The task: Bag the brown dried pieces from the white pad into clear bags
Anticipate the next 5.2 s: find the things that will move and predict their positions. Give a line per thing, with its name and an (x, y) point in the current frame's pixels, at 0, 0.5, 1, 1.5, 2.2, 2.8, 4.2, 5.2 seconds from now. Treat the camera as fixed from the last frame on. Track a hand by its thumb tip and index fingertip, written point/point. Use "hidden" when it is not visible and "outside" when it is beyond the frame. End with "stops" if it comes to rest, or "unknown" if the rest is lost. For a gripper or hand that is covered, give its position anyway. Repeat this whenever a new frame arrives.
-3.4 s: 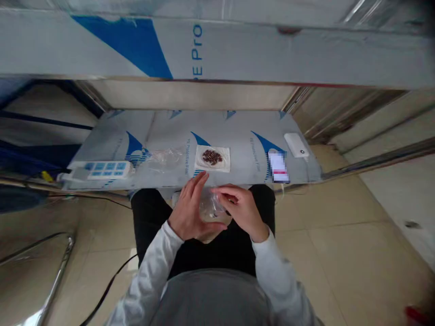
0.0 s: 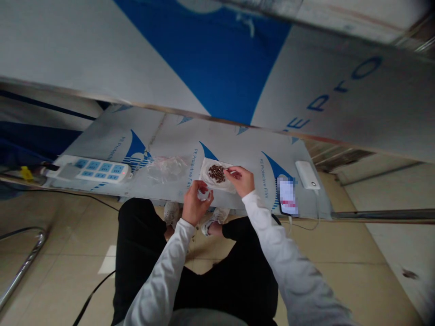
small clear zip bag: (203, 195) (215, 202) (211, 206) (215, 211) (217, 214) (218, 219) (227, 224) (251, 183)
left hand: (209, 192)/(206, 187) (221, 204)/(219, 192) (215, 210)/(214, 198) (211, 207)/(212, 206) (212, 209)/(211, 210) (219, 216)/(218, 215) (229, 222)/(230, 223) (166, 165)/(162, 161)
right hand: (223, 172)/(223, 171) (215, 202)/(215, 202) (227, 208)/(224, 210) (221, 207)/(220, 206) (224, 214)/(224, 209) (223, 217)/(223, 217) (233, 220)/(232, 222) (255, 205)/(260, 196)

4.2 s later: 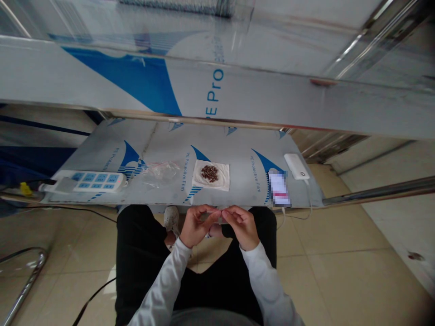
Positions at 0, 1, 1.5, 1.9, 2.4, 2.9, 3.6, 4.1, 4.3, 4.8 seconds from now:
small clear zip bag: (219, 218) (242, 179) stops
small clear zip bag: hidden hidden (167, 183) (196, 203) (205, 223) (195, 218) (189, 215) (196, 198) (198, 198) (203, 194)
left hand: (219, 214)/(221, 216) (160, 170)/(156, 167) (170, 180)/(169, 174) (193, 202)/(187, 198) (213, 232)/(209, 213) (202, 217)/(197, 212) (199, 213)/(192, 206) (205, 196)/(194, 194) (207, 197)/(197, 194) (213, 196)/(206, 187)
right hand: (223, 212)/(222, 215) (246, 198)/(250, 190) (219, 192)/(216, 183) (202, 201)/(199, 196) (213, 218)/(206, 216) (213, 191)/(212, 190) (216, 179)/(212, 178) (215, 179)/(212, 179) (216, 177)/(212, 176) (204, 193)/(200, 188)

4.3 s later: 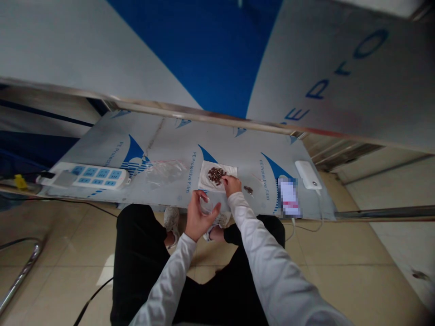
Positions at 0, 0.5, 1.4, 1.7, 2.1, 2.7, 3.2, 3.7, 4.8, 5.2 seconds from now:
small clear zip bag: (207, 205) (214, 202) (199, 208) (199, 207) (202, 209) (215, 223) (216, 218) (220, 224) (225, 224) (249, 186)
left hand: (217, 204)/(207, 201) (225, 204)/(218, 194) (209, 204)/(202, 201) (208, 204)/(201, 202) (211, 206)/(205, 202) (228, 230)/(216, 204) (210, 211)/(209, 210) (216, 217)/(215, 216) (223, 216)/(231, 216) (179, 177)/(177, 175)
right hand: (224, 181)/(219, 179) (218, 202)/(214, 197) (221, 186)/(218, 182) (220, 184)/(217, 182) (219, 184)/(219, 181) (221, 223)/(218, 224) (223, 216)/(222, 209) (227, 219)/(227, 218) (230, 222)/(230, 221) (256, 180)/(263, 179)

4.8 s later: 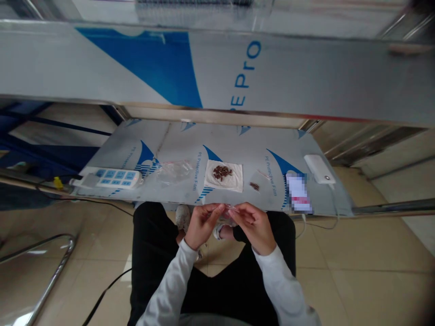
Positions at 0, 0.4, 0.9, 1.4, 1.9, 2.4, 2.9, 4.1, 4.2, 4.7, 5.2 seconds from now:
small clear zip bag: (226, 216) (252, 182) stops
small clear zip bag: hidden hidden (176, 168) (175, 169) (219, 210) (214, 216) (202, 220) (217, 210) (218, 213) (213, 216) (202, 215)
left hand: (223, 207)/(231, 208) (184, 175)/(182, 174) (186, 169)/(184, 170) (187, 170)/(187, 173) (212, 211)/(212, 219) (215, 216)/(217, 206) (215, 223)/(204, 207) (228, 208)/(221, 201) (228, 211)/(223, 204) (222, 217)/(219, 211) (212, 211)/(204, 209)
right hand: (230, 213)/(231, 213) (258, 175)/(267, 174) (246, 198)/(247, 192) (234, 208)/(230, 207) (224, 204)/(220, 202) (220, 213)/(214, 212) (226, 175)/(223, 173) (222, 204)/(220, 199) (221, 210)/(215, 206) (213, 225)/(208, 221) (230, 174)/(224, 171)

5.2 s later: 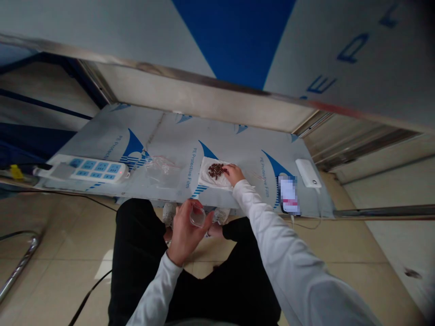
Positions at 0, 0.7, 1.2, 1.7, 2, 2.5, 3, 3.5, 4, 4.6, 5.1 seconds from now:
small clear zip bag: (198, 216) (198, 213) (208, 215) (201, 214) (201, 213) (213, 220) (218, 225) (217, 228) (220, 230) (219, 231) (223, 228)
left hand: (209, 212)/(200, 210) (209, 211)/(201, 207) (217, 217)/(214, 212) (212, 212)/(203, 208) (212, 212)/(201, 209) (224, 229)/(213, 212) (211, 228)/(211, 223) (212, 230)/(211, 227) (216, 235)/(215, 230) (221, 234)/(219, 232) (224, 229)/(227, 229)
right hand: (225, 173)/(220, 169) (225, 169)/(223, 167) (211, 217)/(207, 211) (225, 181)/(224, 178) (225, 179)/(223, 179) (213, 234)/(214, 236) (233, 234)/(236, 218) (229, 235)/(226, 233) (234, 236)/(230, 235) (228, 241)/(226, 234) (230, 230)/(227, 229)

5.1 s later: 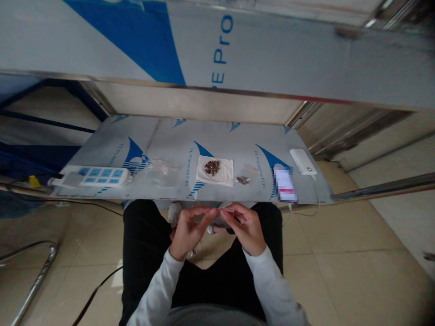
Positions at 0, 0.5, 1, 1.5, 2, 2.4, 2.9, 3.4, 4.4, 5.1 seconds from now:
small clear zip bag: (218, 217) (245, 175) stops
small clear zip bag: hidden (158, 169) (169, 175) (207, 205) (207, 211) (209, 216) (188, 221) (186, 220) (194, 203) (186, 204)
left hand: (215, 214)/(220, 215) (165, 176)/(162, 173) (176, 177)/(176, 176) (200, 203)/(202, 202) (200, 208)/(206, 201) (214, 223)/(214, 206) (201, 219)/(196, 214) (198, 218)/(194, 213) (204, 199)/(198, 194) (197, 200)/(191, 195)
right hand: (221, 215)/(220, 215) (249, 166)/(260, 163) (231, 195)/(227, 188) (214, 203)/(212, 203) (213, 213)/(208, 213) (207, 227)/(209, 224) (215, 171)/(215, 167) (216, 167)/(215, 168) (211, 177)/(213, 170) (217, 171)/(213, 170)

